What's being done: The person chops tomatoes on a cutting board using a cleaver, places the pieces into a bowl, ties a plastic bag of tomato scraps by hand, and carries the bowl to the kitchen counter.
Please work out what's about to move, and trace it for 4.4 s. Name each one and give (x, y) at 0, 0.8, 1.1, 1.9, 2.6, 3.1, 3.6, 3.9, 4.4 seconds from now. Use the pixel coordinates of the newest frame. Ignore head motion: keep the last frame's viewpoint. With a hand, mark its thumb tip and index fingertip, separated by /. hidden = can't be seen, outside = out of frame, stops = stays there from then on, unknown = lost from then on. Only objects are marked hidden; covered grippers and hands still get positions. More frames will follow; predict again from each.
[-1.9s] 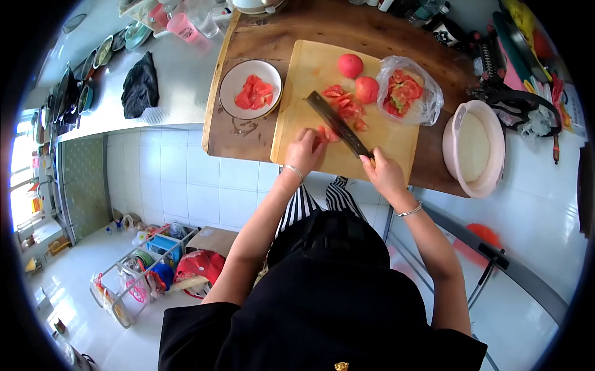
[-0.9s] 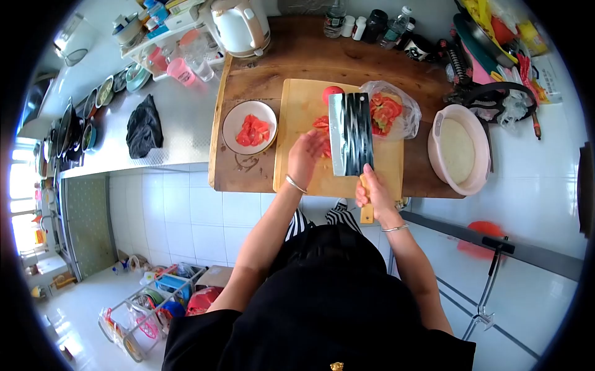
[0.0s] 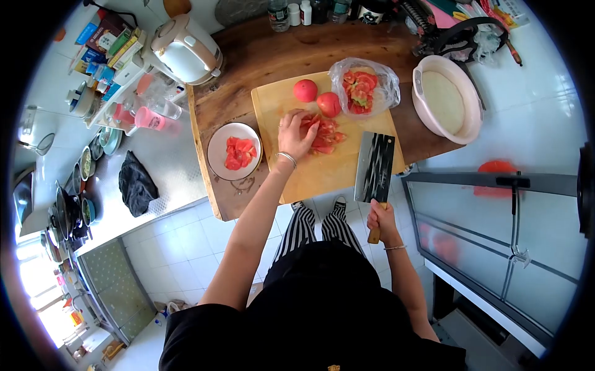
cleaver with wooden handle: (375, 171) (342, 163) (333, 165) (268, 171) (331, 163) (343, 161) (274, 166) (272, 163) (364, 158)
pile of chopped tomato pieces: (324, 134) (327, 146) (321, 145) (250, 152) (236, 155) (236, 155) hidden hidden hidden
left hand: (317, 125)/(309, 114) (329, 153)/(314, 129) (329, 143)/(317, 128) (266, 151)/(251, 132) (299, 127)/(300, 125) (331, 137)/(333, 130) (252, 145)/(252, 137) (234, 152)/(235, 147) (332, 120)/(322, 95)
right hand: (373, 199)/(377, 212) (341, 193)/(348, 202) (327, 195)/(334, 205) (277, 200)/(288, 204) (339, 200)/(349, 207) (337, 193)/(346, 203) (285, 210)/(291, 208) (285, 203)/(290, 201) (368, 196)/(372, 193)

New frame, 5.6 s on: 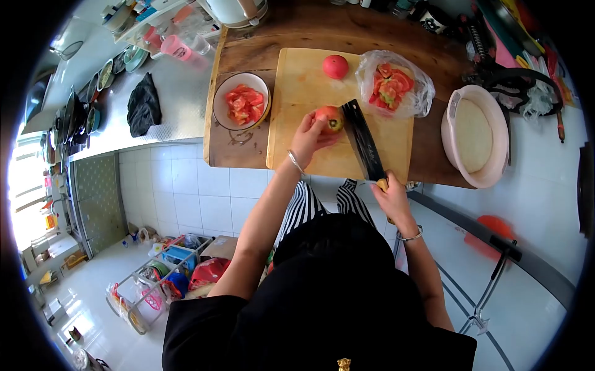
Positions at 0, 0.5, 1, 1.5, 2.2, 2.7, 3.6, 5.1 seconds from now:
cleaver with wooden handle: (363, 144) (346, 132) (347, 149) (336, 134) (344, 142) (333, 122) (351, 124) (331, 108)
red tomato: (329, 120) (323, 127) (333, 129) (330, 135) (326, 136) (326, 133) (316, 124) (326, 128)
left hand: (325, 116)/(327, 113) (332, 135)/(313, 114) (340, 141)/(331, 125) (340, 139)/(326, 123) (338, 141)/(325, 128) (339, 138)/(323, 128) (321, 139)/(315, 116) (333, 139)/(319, 118)
right hand: (372, 185)/(381, 179) (366, 171)/(373, 162) (385, 189)/(386, 170) (373, 170)/(373, 157) (382, 182)/(383, 167) (367, 160)/(369, 151) (368, 167)/(375, 158) (347, 147)/(354, 133)

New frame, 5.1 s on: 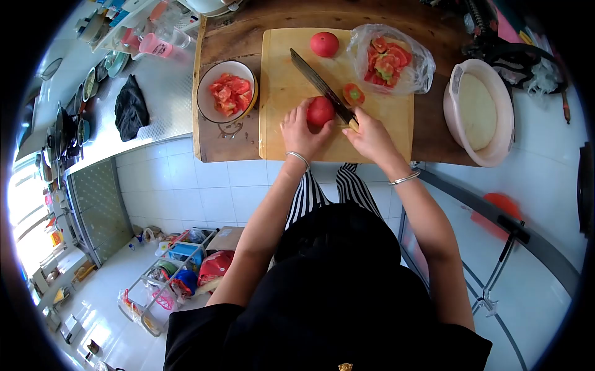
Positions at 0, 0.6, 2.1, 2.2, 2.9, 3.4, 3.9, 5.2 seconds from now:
cleaver with wooden handle: (324, 89) (307, 117) (316, 122) (310, 115) (320, 99) (325, 92) (296, 109) (308, 110)
red tomato: (320, 111) (308, 108) (313, 105) (314, 105) (311, 112) (306, 112) (299, 115) (308, 112)
left hand: (329, 123)/(311, 102) (309, 120)/(298, 104) (323, 121)/(306, 105) (325, 121)/(307, 105) (325, 120)/(301, 105) (314, 124)/(293, 108) (308, 127)/(289, 112) (313, 125)/(307, 107)
right hand: (344, 130)/(350, 115) (355, 151)/(353, 133) (362, 158)/(358, 139) (356, 155)/(350, 134) (347, 140)/(352, 128) (354, 136)/(362, 125) (340, 150)/(342, 137) (353, 145)/(353, 133)

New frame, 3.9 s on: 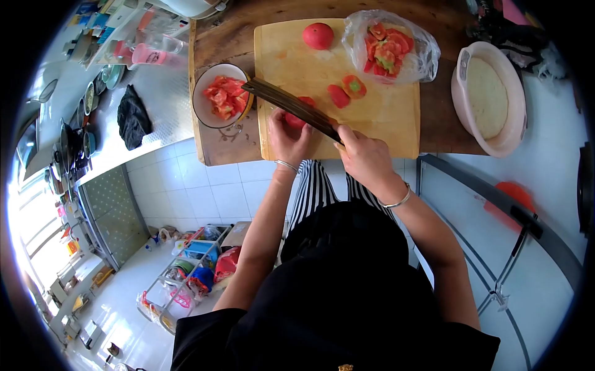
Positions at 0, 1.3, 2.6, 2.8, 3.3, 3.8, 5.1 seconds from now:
cleaver with wooden handle: (293, 109) (304, 108) (327, 97) (329, 107) (337, 124) (314, 116) (339, 94)
red tomato: (297, 113) (306, 109) (298, 113) (298, 106) (303, 116) (302, 114) (300, 101)
left hand: (308, 125)/(287, 110) (313, 123)/(305, 105) (304, 119)/(281, 104) (314, 113)/(286, 96) (317, 125)/(293, 103) (318, 122)/(291, 104) (314, 115)/(293, 88)
right hand: (342, 148)/(343, 134) (356, 142)/(355, 130) (349, 147)/(359, 137) (348, 155)/(359, 146) (378, 161)/(384, 152) (360, 151)/(362, 139) (366, 144)/(376, 131)

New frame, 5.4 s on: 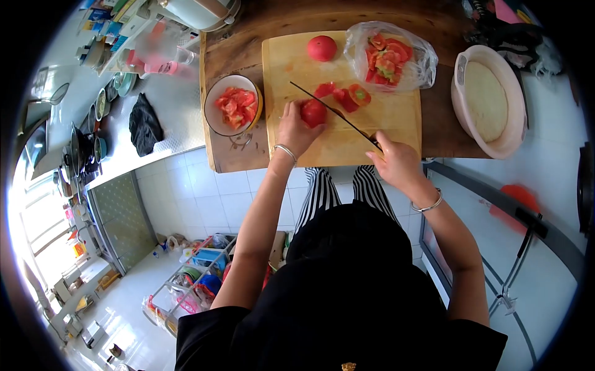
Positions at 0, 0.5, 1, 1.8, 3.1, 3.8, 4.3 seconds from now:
cleaver with wooden handle: (337, 114) (328, 104) (326, 110) (364, 105) (367, 136) (367, 136) (430, 91)
red tomato: (312, 113) (317, 113) (277, 81) (293, 96) stops
tomato stem end and peel scraps: (348, 96) (348, 96) (348, 96) (348, 96) (358, 97) (373, 99) (392, 51)
left hand: (322, 126)/(305, 102) (327, 127)/(309, 103) (294, 89)/(264, 75) (316, 98)/(315, 83) (360, 100)/(355, 84) (382, 107)/(373, 81) (401, 56)/(395, 48)
right hand: (370, 154)/(378, 142) (362, 145)/(369, 132) (346, 155)/(352, 141) (367, 144)/(368, 157) (359, 162)/(357, 175) (346, 168)/(348, 173) (417, 126)/(422, 133)

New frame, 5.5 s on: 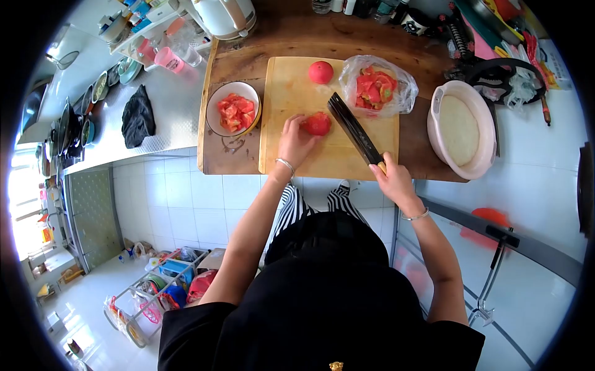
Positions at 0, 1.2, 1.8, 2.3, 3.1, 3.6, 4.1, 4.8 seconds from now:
cleaver with wooden handle: (355, 132) (342, 133) (345, 130) (337, 132) (333, 129) (330, 131) (326, 124) (326, 132)
red tomato: (317, 124) (305, 123) (306, 123) (304, 124) (307, 127) (306, 126) (305, 126) (308, 131)
left hand: (317, 136)/(306, 118) (306, 130)/(299, 118) (310, 132)/(299, 120) (306, 132)/(296, 122) (310, 138)/(300, 130) (308, 135)/(298, 130) (303, 136)/(299, 129) (311, 140)/(303, 138)
right hand: (372, 167)/(384, 166) (362, 165)/(371, 155) (363, 169)/(375, 165) (356, 166)/(368, 163) (355, 166)/(368, 161) (353, 168)/(367, 162) (350, 160)/(364, 155) (348, 168)/(362, 162)

